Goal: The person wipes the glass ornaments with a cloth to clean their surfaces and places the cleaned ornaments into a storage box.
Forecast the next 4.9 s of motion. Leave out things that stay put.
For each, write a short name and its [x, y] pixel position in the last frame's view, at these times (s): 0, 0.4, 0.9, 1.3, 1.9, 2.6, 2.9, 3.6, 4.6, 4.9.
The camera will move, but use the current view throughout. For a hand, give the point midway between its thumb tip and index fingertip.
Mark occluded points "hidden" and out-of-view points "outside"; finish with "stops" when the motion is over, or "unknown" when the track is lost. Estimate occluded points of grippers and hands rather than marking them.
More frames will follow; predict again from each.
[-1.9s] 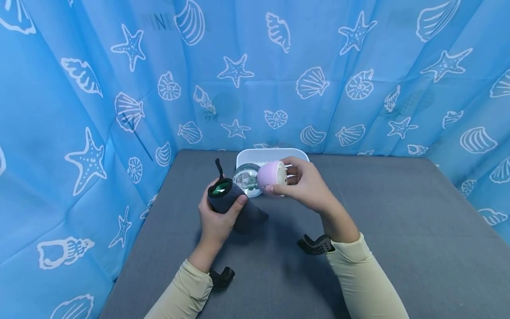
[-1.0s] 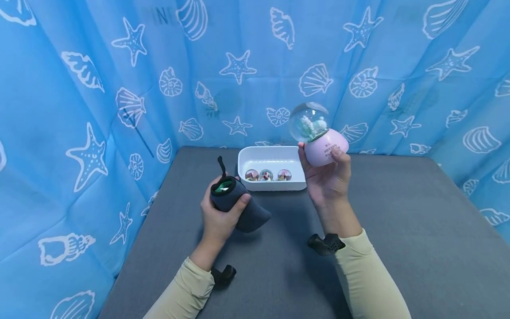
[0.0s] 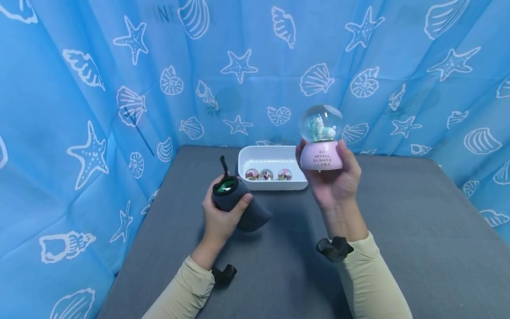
glass snow globe with pink base: [322, 138] [320, 138] [307, 150] [292, 158] [271, 174] [263, 181] [260, 182] stops
right hand: [340, 132] [336, 133] [321, 140] [301, 148] [279, 167] [268, 175] [267, 175] [268, 175] stops

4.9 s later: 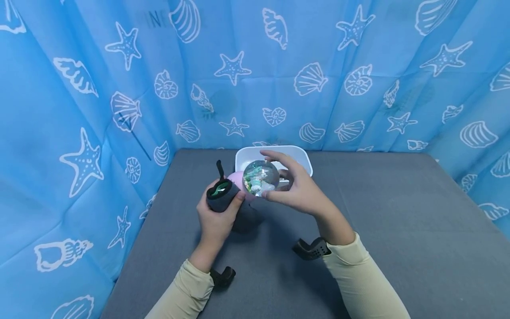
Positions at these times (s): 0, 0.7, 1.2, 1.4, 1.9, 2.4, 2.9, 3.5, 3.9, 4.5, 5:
left hand: [241, 187] [244, 188] [242, 187] [244, 188] [247, 188] [245, 187] [245, 188] [247, 187] [243, 188] [246, 190] [250, 194]
right hand: [266, 173] [265, 184] [265, 180] [265, 179] [269, 172] [267, 172] [268, 173] [267, 176] [269, 179] [269, 184] [270, 179]

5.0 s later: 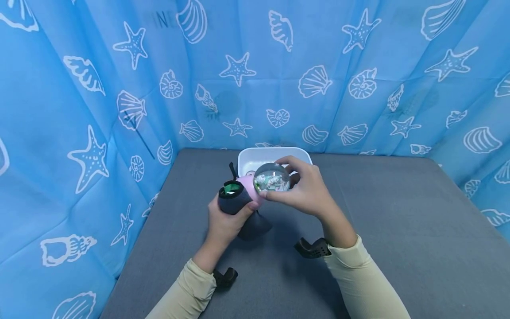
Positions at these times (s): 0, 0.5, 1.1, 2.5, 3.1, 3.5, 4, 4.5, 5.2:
right hand: [274, 180] [271, 179] [273, 182] [272, 184] [269, 181] [269, 184] [269, 188] [269, 185] [268, 189]

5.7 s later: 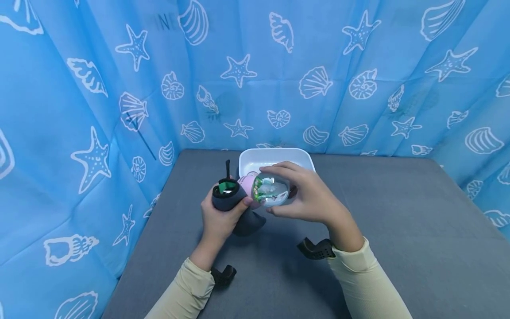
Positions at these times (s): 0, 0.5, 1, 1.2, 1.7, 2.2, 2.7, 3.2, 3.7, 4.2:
glass snow globe with pink base: [263, 189] [264, 188] [265, 186] [268, 186] [265, 190] [264, 189] [266, 189] [269, 186] [280, 172] [289, 153]
left hand: [248, 189] [248, 191] [254, 196] [257, 197] [253, 194] [252, 193] [255, 196] stops
right hand: [270, 190] [271, 190] [271, 180] [273, 179] [274, 188] [271, 192] [272, 186] [276, 180] [288, 161] [296, 144]

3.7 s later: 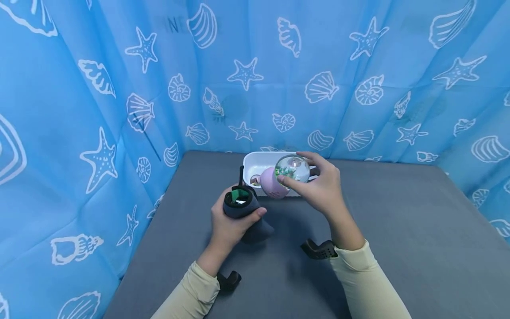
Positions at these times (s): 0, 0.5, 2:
glass snow globe with pink base: [285, 175] [294, 157] [297, 164]
right hand: [293, 165] [302, 148] [301, 155]

